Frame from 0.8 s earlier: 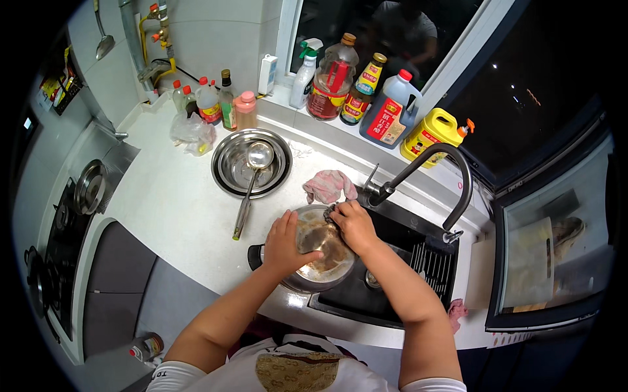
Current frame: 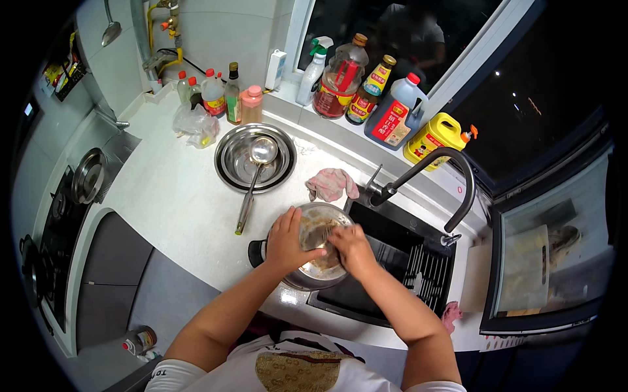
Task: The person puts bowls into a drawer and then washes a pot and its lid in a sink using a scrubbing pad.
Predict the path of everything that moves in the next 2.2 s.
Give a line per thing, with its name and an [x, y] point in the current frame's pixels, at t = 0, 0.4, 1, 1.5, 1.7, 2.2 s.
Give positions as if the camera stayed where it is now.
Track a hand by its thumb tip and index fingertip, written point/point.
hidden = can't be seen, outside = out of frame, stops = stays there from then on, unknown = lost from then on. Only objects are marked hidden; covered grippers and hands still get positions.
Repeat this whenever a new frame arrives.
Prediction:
steel wool scrubbing pad: [334, 236] [318, 207] [312, 219] [300, 222] [296, 241] [326, 214]
left hand: [321, 252]/[296, 209] [320, 248]/[286, 207] [319, 250]/[289, 213] [311, 256]/[279, 221] stops
right hand: [337, 245]/[330, 237] [324, 217]/[319, 208] [313, 225]/[307, 219] [308, 232]/[300, 226] [307, 248]/[298, 243] [332, 220]/[328, 215]

